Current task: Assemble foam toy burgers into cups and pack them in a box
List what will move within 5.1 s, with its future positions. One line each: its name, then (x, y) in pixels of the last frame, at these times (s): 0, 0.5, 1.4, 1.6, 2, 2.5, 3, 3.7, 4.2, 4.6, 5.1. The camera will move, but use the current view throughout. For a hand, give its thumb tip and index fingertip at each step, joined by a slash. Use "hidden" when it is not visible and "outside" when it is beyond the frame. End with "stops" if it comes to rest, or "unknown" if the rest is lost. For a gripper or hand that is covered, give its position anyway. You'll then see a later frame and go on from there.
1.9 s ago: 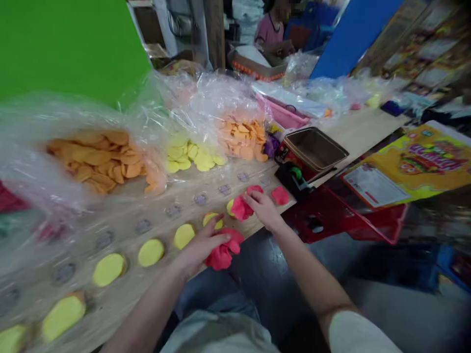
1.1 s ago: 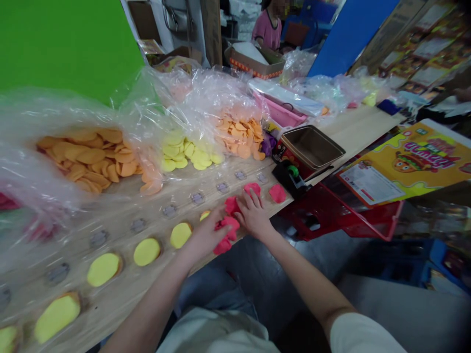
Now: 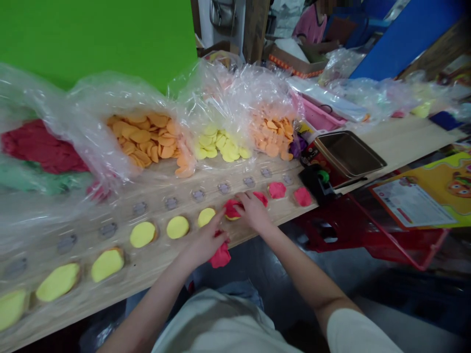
red foam slice: hidden hidden (203, 227) (199, 224) (204, 218) stops
red foam slices: (220, 255) (206, 228) (193, 249) (191, 251) (197, 238) (190, 247) (181, 257) (178, 229) stops
left hand: (228, 232)/(225, 211) (205, 222)/(208, 210) (183, 243)/(189, 233) (186, 233)/(191, 234) (191, 225)/(194, 213) (190, 245)/(203, 223) (170, 239)/(176, 229) (159, 250)/(162, 234) (174, 262)/(174, 240) (136, 260)/(145, 236) (95, 198)/(95, 189)
right hand: (237, 204)/(236, 197) (238, 218)/(240, 207) (201, 221)/(203, 215) (198, 228)/(198, 215) (210, 217)/(205, 205) (211, 234)/(211, 217) (191, 247)/(188, 238) (178, 228)/(173, 216) (177, 243)/(179, 221) (182, 247)/(174, 230) (190, 235)/(172, 229)

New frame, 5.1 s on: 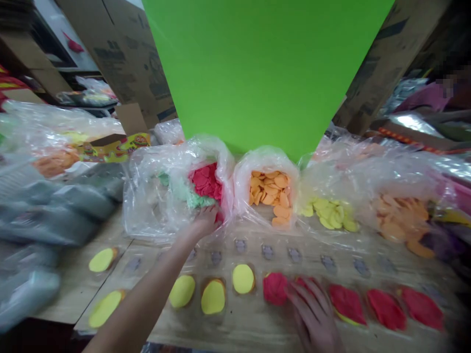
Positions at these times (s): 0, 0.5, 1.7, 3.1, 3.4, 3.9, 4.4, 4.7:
red foam slice: hidden (205, 203) (213, 290) stops
red foam slices: hidden hidden hidden hidden hidden hidden (197, 178) (201, 283)
left hand: (220, 220)/(220, 212) (206, 204)/(205, 206) (218, 342)/(220, 305) (216, 184)/(200, 181) unknown
right hand: (299, 308)/(285, 290) (260, 275)/(249, 260) (255, 283)/(254, 266) (271, 283)/(260, 274) (271, 288)/(259, 278) (274, 299)/(261, 292) (283, 297)/(269, 286) (213, 267)/(212, 256)

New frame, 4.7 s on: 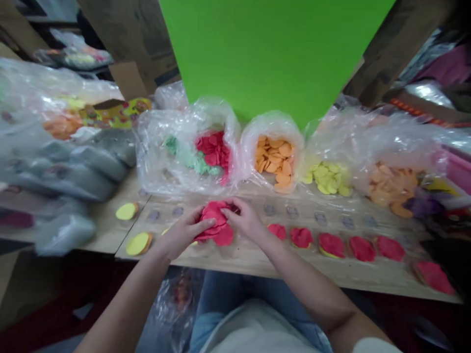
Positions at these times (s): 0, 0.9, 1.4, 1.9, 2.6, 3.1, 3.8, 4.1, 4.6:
red foam slices: (215, 223) (183, 275) (171, 261) (142, 282) (156, 290) (133, 246) (139, 239) stops
red foam slice: hidden hidden hidden hidden hidden hidden hidden (219, 180) (203, 172)
left hand: (214, 222)/(216, 213) (179, 277)/(187, 242) (168, 262)/(175, 247) (146, 266)/(149, 250) (162, 270)/(159, 239) (112, 251)/(112, 239) (144, 267)/(136, 248) (134, 264)/(120, 247) (172, 192)/(179, 186)
right hand: (225, 210)/(223, 203) (199, 227)/(196, 224) (193, 239)/(192, 230) (165, 239)/(162, 229) (171, 245)/(171, 230) (137, 239)/(135, 235) (154, 228)/(154, 216) (221, 177)/(219, 177) (203, 172)/(204, 168)

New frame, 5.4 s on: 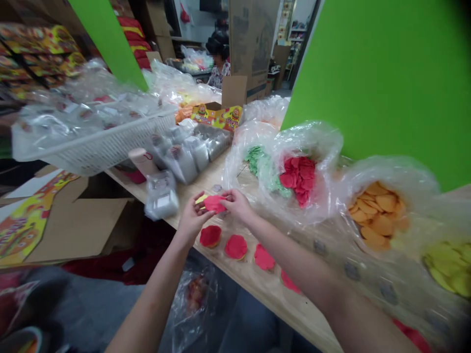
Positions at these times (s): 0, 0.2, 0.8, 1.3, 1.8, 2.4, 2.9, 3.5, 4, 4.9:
red foam slice: (215, 203) (199, 199) (204, 198) (204, 198) (204, 198) (204, 198) (204, 198) hidden hidden hidden
clear bag of red foam slices: (298, 176) (298, 176) (298, 176) (304, 172) (305, 169) (307, 174) (299, 177) stops
bunch of green foam lettuce: hidden hidden hidden hidden (262, 160) (255, 168) (184, 219) (175, 231) (185, 223) (178, 233)
green foam lettuce leaf: hidden hidden hidden hidden hidden hidden (239, 203) (198, 199) (204, 202) (204, 202)
left hand: (215, 211)/(205, 194) (202, 204)/(198, 192) (207, 214)/(205, 199) (206, 210)/(206, 195) (275, 171)/(265, 157) (257, 164)/(254, 164) (187, 223)/(188, 208) (185, 228)/(181, 207) (193, 226)/(194, 200) (186, 237)/(196, 208)
right hand: (220, 201)/(221, 197) (205, 199)/(205, 194) (213, 206)/(208, 199) (278, 175)/(273, 173) (289, 175)/(287, 178) (281, 178)/(276, 175) (244, 202)/(244, 203) (205, 206)/(199, 205) (215, 204)/(210, 197) (216, 204)/(208, 196)

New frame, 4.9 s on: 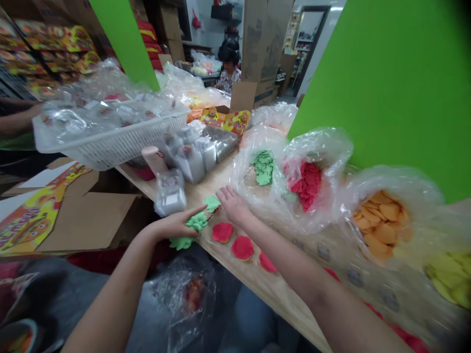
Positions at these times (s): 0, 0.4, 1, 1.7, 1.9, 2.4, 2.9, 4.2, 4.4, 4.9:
bunch of green foam lettuce: (189, 229) (195, 255) (202, 283) (203, 267) (208, 267) (208, 267) (211, 266) (207, 275) (221, 285) (228, 293)
left hand: (197, 233)/(207, 206) (199, 254)/(200, 239) (213, 286)/(210, 243) (214, 269)/(203, 232) (215, 276)/(212, 233) (211, 274)/(212, 235) (210, 275)/(220, 237) (217, 279)/(219, 244) (227, 287)/(221, 256) (235, 285)/(231, 265)
right hand: (225, 203)/(217, 195) (212, 238)/(212, 241) (219, 226)/(220, 225) (223, 233)/(225, 232) (219, 240)/(223, 241) (225, 244)/(221, 238) (235, 240)/(230, 230) (234, 250)/(228, 236) (230, 274)/(226, 268) (268, 248)/(263, 248)

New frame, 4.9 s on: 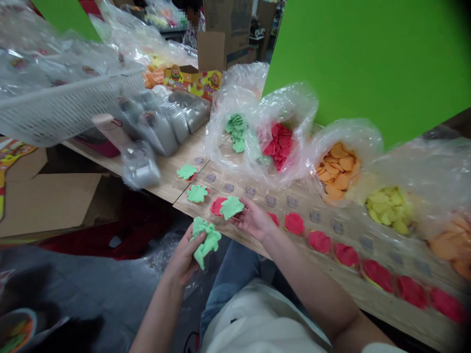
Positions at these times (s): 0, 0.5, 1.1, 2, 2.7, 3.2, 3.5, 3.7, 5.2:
bunch of green foam lettuce: (205, 240) (203, 240) (203, 233) (222, 238) (231, 238) (233, 245) (230, 251) (231, 249) (245, 233)
green foam lettuce leaf: (232, 207) (219, 203) stops
green foam lettuce leaf: hidden hidden hidden (257, 195) (245, 211) stops
left hand: (210, 233)/(207, 221) (209, 236)/(205, 215) (206, 236)/(211, 205) (230, 230)/(227, 213) (233, 234)/(242, 204) (236, 240)/(242, 210) (232, 245)/(242, 213) (232, 245)/(240, 213) (251, 219)/(246, 212)
right hand: (239, 201)/(235, 202) (220, 217)/(215, 211) (231, 217)/(223, 206) (259, 205)/(257, 201) (256, 232)/(250, 214) (256, 233)/(254, 213) (255, 232)/(255, 213) (252, 237)/(249, 219) (288, 223)/(283, 218)

